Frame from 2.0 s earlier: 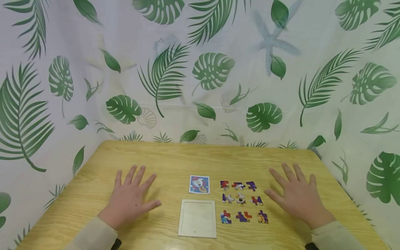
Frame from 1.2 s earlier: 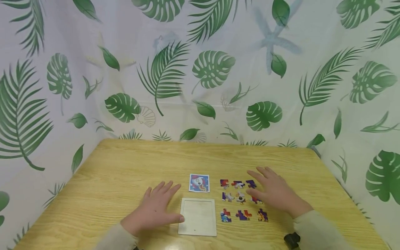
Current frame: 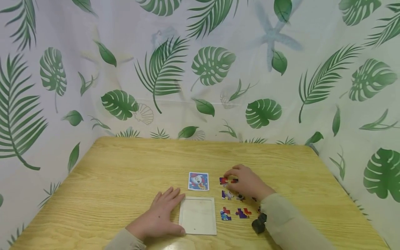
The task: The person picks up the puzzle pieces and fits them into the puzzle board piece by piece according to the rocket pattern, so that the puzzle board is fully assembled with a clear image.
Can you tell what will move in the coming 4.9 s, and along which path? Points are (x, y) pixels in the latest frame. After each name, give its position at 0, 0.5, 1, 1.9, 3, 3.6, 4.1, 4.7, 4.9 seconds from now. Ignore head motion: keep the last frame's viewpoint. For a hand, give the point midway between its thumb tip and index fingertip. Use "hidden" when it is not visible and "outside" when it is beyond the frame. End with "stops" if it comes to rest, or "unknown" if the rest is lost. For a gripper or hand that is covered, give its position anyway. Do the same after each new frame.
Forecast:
red and purple corner puzzle piece: (223, 181) (223, 181) (223, 181) (222, 183) (195, 200) (188, 205) stops
right hand: (229, 176) (229, 177) (229, 178) (229, 181) (204, 195) (198, 199) (197, 197) (214, 184) (224, 180)

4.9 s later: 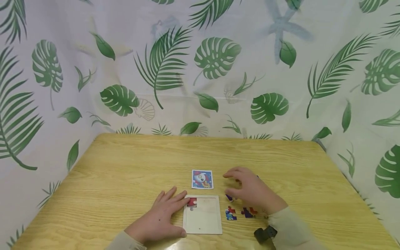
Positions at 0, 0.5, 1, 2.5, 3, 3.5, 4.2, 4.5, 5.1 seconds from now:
red, white and purple edge puzzle piece: (242, 180) (242, 180) (242, 180) (239, 179) (214, 193) (203, 202) stops
right hand: (228, 178) (249, 172) (247, 175) (243, 176) (221, 189) (211, 196) (210, 197) (209, 197) (212, 193)

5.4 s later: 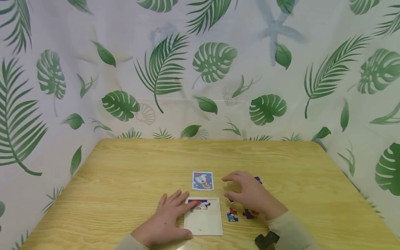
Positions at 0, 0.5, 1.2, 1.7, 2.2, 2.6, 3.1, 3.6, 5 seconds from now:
dark purple corner puzzle piece: (258, 180) (258, 180) (258, 180) (257, 181) (258, 181) (259, 181) (242, 182) (223, 193) (212, 205)
right hand: (227, 181) (254, 172) (259, 173) (258, 175) (257, 178) (258, 177) (243, 180) (227, 190) (219, 200)

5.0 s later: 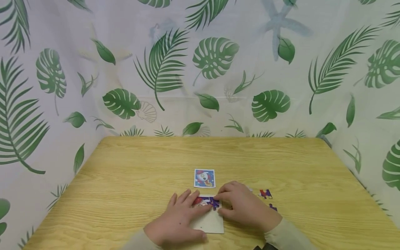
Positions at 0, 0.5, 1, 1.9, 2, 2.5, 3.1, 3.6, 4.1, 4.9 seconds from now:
white puzzle piece with purple edge: (235, 195) (235, 195) (235, 195) (235, 195) (235, 195) (235, 195) (234, 195) (233, 196) (230, 194) (197, 210)
left hand: (216, 211) (216, 209) (211, 207) (202, 207) stops
right hand: (221, 198) (221, 198) (220, 198) (224, 193) (229, 189) (240, 185) (240, 188) (240, 190) (236, 190) (207, 202)

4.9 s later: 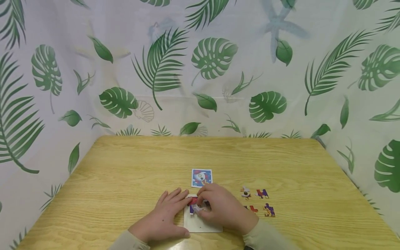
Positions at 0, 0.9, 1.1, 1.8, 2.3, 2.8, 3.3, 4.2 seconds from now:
right hand: (205, 202) (205, 204) (205, 207) (206, 206) (206, 206) (215, 196) (233, 183) (249, 184)

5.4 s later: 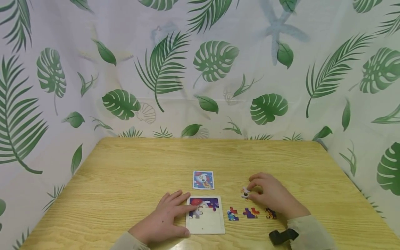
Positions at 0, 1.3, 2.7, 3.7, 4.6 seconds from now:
white puzzle piece with dark porthole: (246, 193) (208, 211) (204, 214) stops
right hand: (250, 187) (217, 203) (212, 205) (247, 182) (266, 189)

